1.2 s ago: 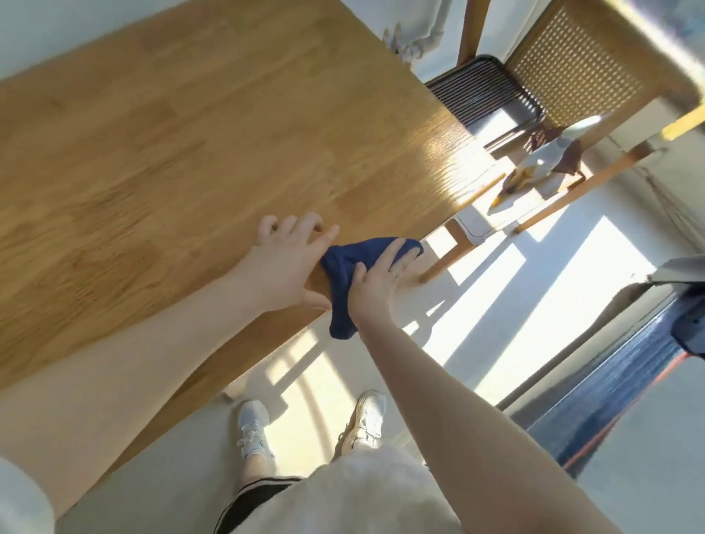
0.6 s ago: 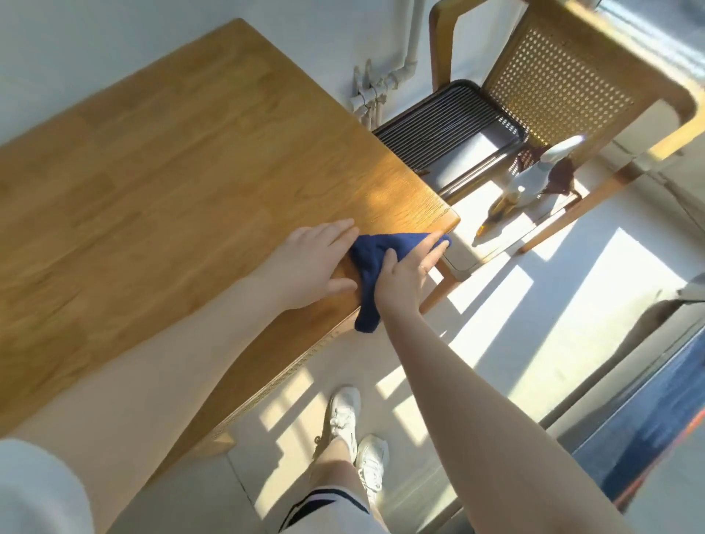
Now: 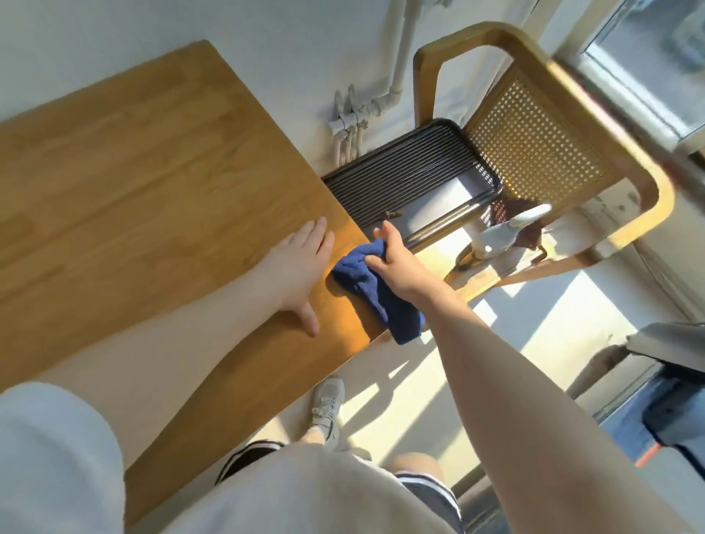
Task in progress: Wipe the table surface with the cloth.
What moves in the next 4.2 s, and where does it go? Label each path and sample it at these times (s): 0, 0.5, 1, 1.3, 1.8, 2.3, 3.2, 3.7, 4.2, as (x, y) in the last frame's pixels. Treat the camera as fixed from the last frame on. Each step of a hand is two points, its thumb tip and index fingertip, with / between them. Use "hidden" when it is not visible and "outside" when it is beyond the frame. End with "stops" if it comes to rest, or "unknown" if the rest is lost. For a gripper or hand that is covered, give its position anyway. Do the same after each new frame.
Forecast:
blue cloth: (374, 288) (341, 239) (307, 209) (320, 220) (288, 174) (248, 122) (228, 97) (263, 138) (297, 182)
left hand: (318, 333)/(330, 224) (321, 332)/(324, 228) (322, 331)/(292, 223) (323, 327)/(291, 223) (254, 180)/(209, 116) (232, 141)/(186, 66) (227, 131)/(175, 66) (227, 127)/(169, 66) (233, 136)/(188, 97)
right hand: (364, 257)/(384, 224) (337, 217)/(337, 195) (303, 193)/(308, 167) (315, 202)/(318, 174) (288, 162)/(282, 128) (246, 111)/(244, 79) (227, 85)/(223, 53) (258, 124)/(262, 93) (291, 167)/(294, 134)

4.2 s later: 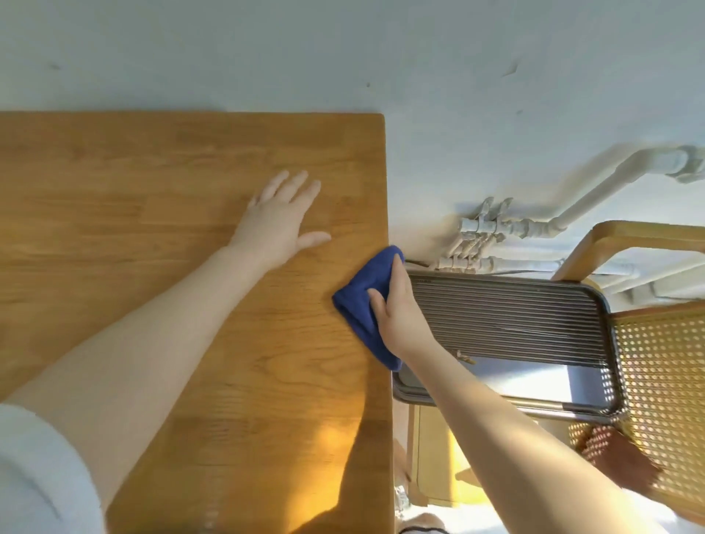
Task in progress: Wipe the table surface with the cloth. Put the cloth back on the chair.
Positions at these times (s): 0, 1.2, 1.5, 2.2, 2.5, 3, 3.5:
blue cloth: (368, 302) (306, 470) outside outside outside outside outside
left hand: (331, 232)/(317, 175) outside/(211, 487) outside outside outside outside outside
right hand: (370, 287)/(398, 251) outside/(258, 510) outside outside outside outside outside

